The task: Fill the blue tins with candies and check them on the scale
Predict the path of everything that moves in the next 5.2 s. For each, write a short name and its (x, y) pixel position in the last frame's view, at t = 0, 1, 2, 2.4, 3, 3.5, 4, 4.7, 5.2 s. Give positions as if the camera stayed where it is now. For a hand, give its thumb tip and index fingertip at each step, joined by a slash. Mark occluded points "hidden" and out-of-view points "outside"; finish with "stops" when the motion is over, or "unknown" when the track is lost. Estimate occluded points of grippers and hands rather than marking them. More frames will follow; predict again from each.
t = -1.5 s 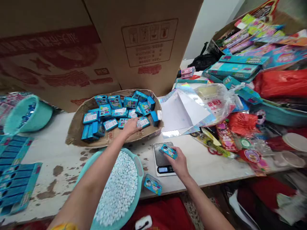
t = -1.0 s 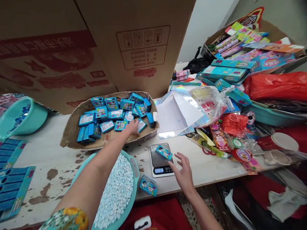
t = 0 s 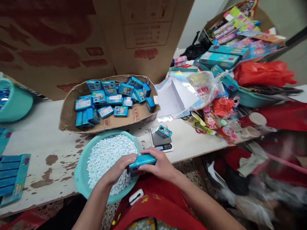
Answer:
blue candy tin: (164, 132) (164, 132) (164, 132) (149, 141) (130, 151) (164, 132) (166, 132) (166, 132) (169, 134)
blue candy tin: (142, 162) (183, 165) (188, 140) stops
left hand: (135, 157)/(137, 158) (126, 141)/(125, 140) (109, 149)/(109, 154) (104, 141)/(110, 148) (101, 140)/(111, 146) (119, 147)/(118, 145) (124, 142)/(122, 142) (156, 127)/(155, 120) (170, 137)/(171, 131)
right hand: (139, 168)/(140, 151) (187, 159)/(181, 159) (179, 147)/(188, 141) (149, 145)/(151, 136) (127, 157)/(128, 147) (164, 134)/(167, 130) (178, 150)/(180, 145) (175, 164)/(175, 161) (169, 145)/(177, 134)

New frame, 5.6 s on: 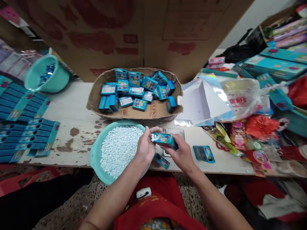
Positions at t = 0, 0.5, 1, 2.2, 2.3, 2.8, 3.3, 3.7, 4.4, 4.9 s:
blue candy tin: (162, 139) (146, 142) (145, 143) (78, 133) stops
blue candy tin: (162, 161) (162, 161) hidden (179, 137) (178, 137) (178, 137) (178, 137) (180, 136) (147, 145) (176, 140)
left hand: (148, 126)/(157, 129) (131, 136)/(131, 132) (138, 147)/(141, 134) (143, 149)/(140, 145) (141, 147)/(138, 149) (126, 134)/(125, 138) (129, 135)/(130, 141) (127, 132)/(128, 138) (127, 123)/(133, 137) (139, 137)/(135, 132)
right hand: (162, 147)/(165, 137) (142, 149)/(146, 140) (141, 150)/(145, 141) (178, 141)/(183, 134) (181, 142)/(188, 134) (195, 153)/(197, 149) (192, 152)/(193, 148) (179, 139)/(182, 133) (145, 149)/(147, 139) (177, 142)/(181, 137)

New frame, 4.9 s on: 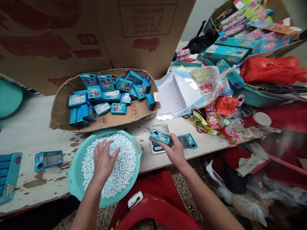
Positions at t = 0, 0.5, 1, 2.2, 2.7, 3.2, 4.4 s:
blue candy tin: (160, 137) (165, 135) (165, 135) (167, 135) (141, 150) (129, 156) (49, 163)
left hand: (121, 146)/(117, 142) (126, 142)/(124, 138) (136, 137)/(135, 136) (125, 153)/(123, 151) (114, 159)/(116, 162) (111, 160)/(118, 154) (103, 153)/(100, 147)
right hand: (159, 141)/(163, 134) (185, 137)/(193, 128) (187, 137)/(190, 137) (165, 138)/(168, 131) (139, 158)/(137, 148) (129, 162)/(125, 154) unknown

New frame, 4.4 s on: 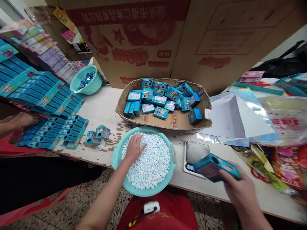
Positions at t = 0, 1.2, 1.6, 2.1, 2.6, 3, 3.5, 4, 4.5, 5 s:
blue candy tin: hidden (153, 164) (154, 162) (158, 162) (158, 157) (154, 157) (164, 154) (165, 155) (155, 158) (155, 157)
left hand: (144, 144)/(142, 138) (137, 142)/(139, 149) (135, 140)/(139, 149) (134, 139)/(140, 147) (135, 138)/(140, 145) (137, 137)/(142, 143) (146, 148)/(143, 146) (144, 144)/(144, 148) (139, 138)/(141, 143) (142, 137)/(143, 144)

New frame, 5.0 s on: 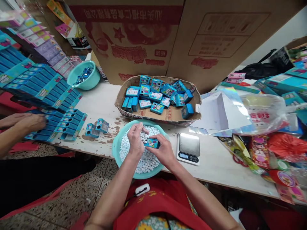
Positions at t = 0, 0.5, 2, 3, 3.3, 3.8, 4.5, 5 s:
blue candy tin: (152, 143) (151, 144) (196, 140) stops
blue candy tin: (135, 103) (135, 103) (138, 102) (166, 162) (170, 153) (155, 149) (156, 142) (154, 140)
left hand: (141, 123)/(143, 129) (141, 123)/(142, 129) (140, 102)/(136, 99) (143, 137)/(136, 133) (150, 135)/(145, 136) (146, 128)/(145, 131) (147, 123)/(147, 129) (144, 121)/(145, 128)
right hand: (147, 146)/(149, 138) (147, 145)/(149, 139) (198, 139)/(202, 137) (167, 167)/(170, 157) (170, 154)/(173, 150) (154, 150)/(156, 142) (150, 145)/(153, 138) (150, 143)/(152, 136)

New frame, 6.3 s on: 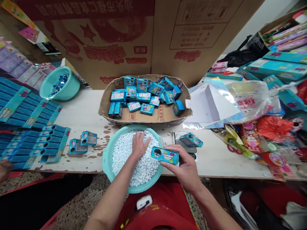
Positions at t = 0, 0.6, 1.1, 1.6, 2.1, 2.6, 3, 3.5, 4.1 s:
blue candy tin: (191, 141) (191, 141) (191, 141) (191, 141) (191, 141) (191, 141) (193, 138) (154, 147) (186, 143)
blue candy tin: (165, 155) (147, 154) (146, 155) (149, 155) (165, 159) (180, 167) stops
left hand: (149, 139)/(147, 136) (131, 140)/(131, 143) (131, 134)/(131, 136) (134, 132)/(138, 141) (134, 130)/(138, 139) (138, 137)/(139, 140) (140, 135)/(142, 141) (142, 128)/(146, 140) (144, 130)/(141, 127)
right hand: (161, 160)/(164, 149) (144, 159)/(147, 150) (141, 159)/(144, 150) (145, 159)/(148, 149) (161, 168)/(165, 156) (178, 170)/(182, 164) (195, 140)/(200, 134) (152, 153)/(154, 142) (188, 145)/(191, 139)

